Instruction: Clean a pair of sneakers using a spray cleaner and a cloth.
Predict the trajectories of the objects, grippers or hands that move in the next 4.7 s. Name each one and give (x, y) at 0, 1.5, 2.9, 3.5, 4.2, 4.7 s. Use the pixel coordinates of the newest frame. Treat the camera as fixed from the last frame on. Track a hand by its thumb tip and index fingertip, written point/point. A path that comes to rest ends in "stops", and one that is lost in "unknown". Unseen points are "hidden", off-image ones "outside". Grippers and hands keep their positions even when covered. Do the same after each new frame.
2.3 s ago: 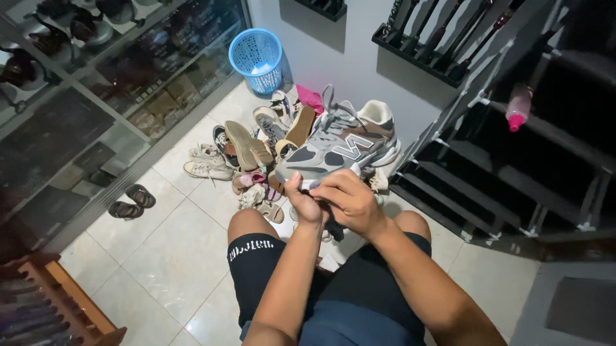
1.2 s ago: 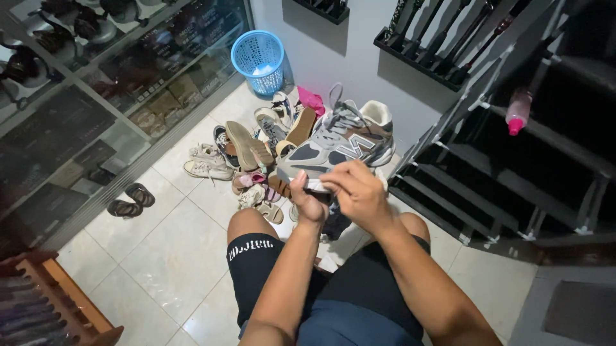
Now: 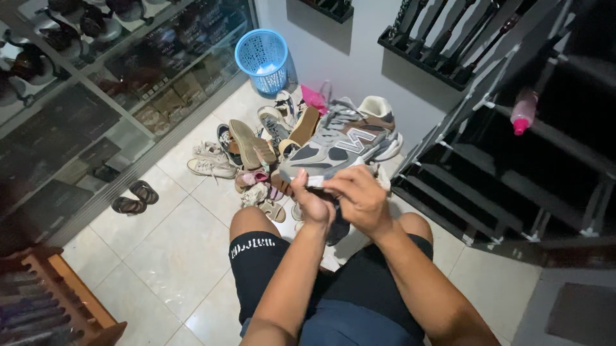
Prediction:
gray and brown New Balance sneaker: (345, 142) (330, 143) (335, 146) stops
dark gray patterned cloth: (337, 225) (350, 198) (342, 210) (347, 219) (349, 208) (348, 216)
left hand: (299, 174)/(314, 162) (274, 173)/(289, 150) (282, 177)/(299, 155) (281, 178)/(297, 154) stops
right hand: (334, 191)/(327, 183) (368, 164)/(369, 157) (350, 179)/(352, 171) (357, 170)/(356, 165) (356, 173)/(358, 170) (359, 174)/(362, 167)

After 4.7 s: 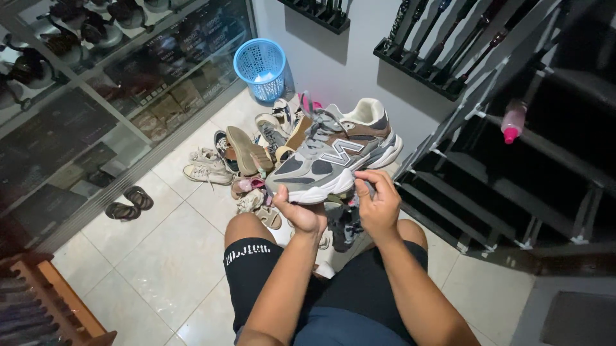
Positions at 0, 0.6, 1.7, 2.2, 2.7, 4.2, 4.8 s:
right hand: (356, 182)/(359, 175) (349, 182)/(348, 178) (343, 185)/(341, 182) (350, 182)/(349, 177) (349, 189)/(348, 185) (357, 184)/(360, 181) (357, 183)/(358, 180)

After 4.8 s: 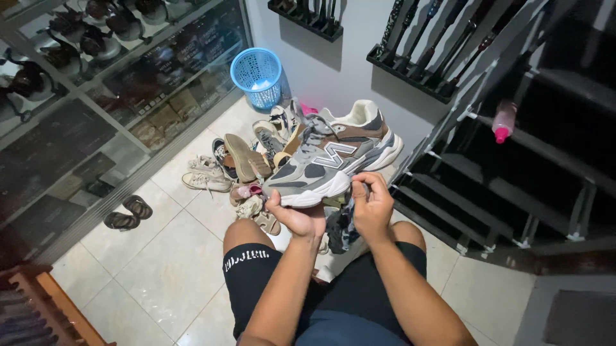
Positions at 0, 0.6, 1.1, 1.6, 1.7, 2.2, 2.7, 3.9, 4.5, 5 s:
gray and brown New Balance sneaker: (332, 158) (333, 157) (333, 154) (333, 154) (336, 153) (330, 155) (332, 157) (352, 162) (335, 193) (333, 193)
dark gray patterned cloth: (342, 225) (346, 220) (350, 216) (343, 217) (344, 223) (339, 232) (341, 227) (364, 211) (373, 185) (367, 194)
left hand: (272, 192)/(289, 164) (271, 188)/(291, 164) (273, 186)/(293, 163) (273, 185)/(298, 162) (274, 185)/(298, 162) (271, 190)/(291, 165) (276, 192)/(293, 167) (296, 201)/(313, 180) (318, 195)/(338, 190) (307, 193)/(337, 182)
right hand: (353, 183)/(354, 181) (355, 178)/(357, 174) (366, 164)/(367, 160) (359, 169)/(359, 163) (354, 172)/(354, 166) (348, 178)/(347, 175) (354, 178)/(354, 174) (395, 154)/(405, 136) (392, 164)/(393, 155) (368, 173)/(370, 158)

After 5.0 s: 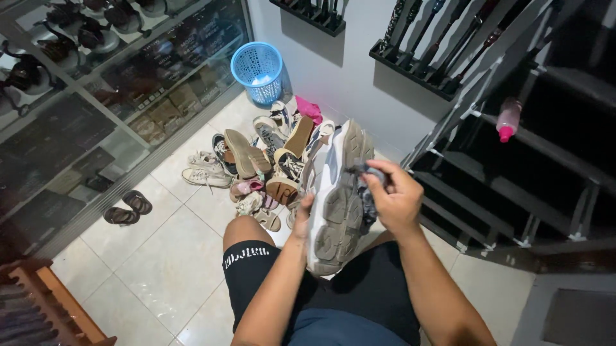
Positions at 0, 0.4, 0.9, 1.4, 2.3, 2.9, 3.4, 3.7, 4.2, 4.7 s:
gray and brown New Balance sneaker: (335, 195) (323, 189) (315, 179) (323, 183) (318, 184) (316, 170) (305, 162) (307, 164) (302, 169) (299, 170)
dark gray patterned cloth: (369, 197) (360, 215) (351, 237) (361, 222) (358, 229) (351, 239) (343, 232) (341, 238) (345, 242) (347, 241)
left hand: (309, 195)/(339, 184) (325, 203)/(326, 184) (330, 194)/(323, 181) (336, 201)/(331, 185) (328, 199)/(325, 190) (318, 176)/(323, 170) (306, 169)/(311, 162) (312, 176)/(313, 166) (311, 181)/(310, 169) (304, 181)/(306, 173)
right hand: (370, 175)/(373, 161) (356, 187)/(351, 179) (341, 188)/(342, 178) (345, 172)/(346, 165) (339, 178)/(338, 170) (340, 180)/(341, 171) (337, 186)/(338, 179) (339, 173)/(339, 167) (341, 181)/(341, 175) (336, 191)/(336, 186)

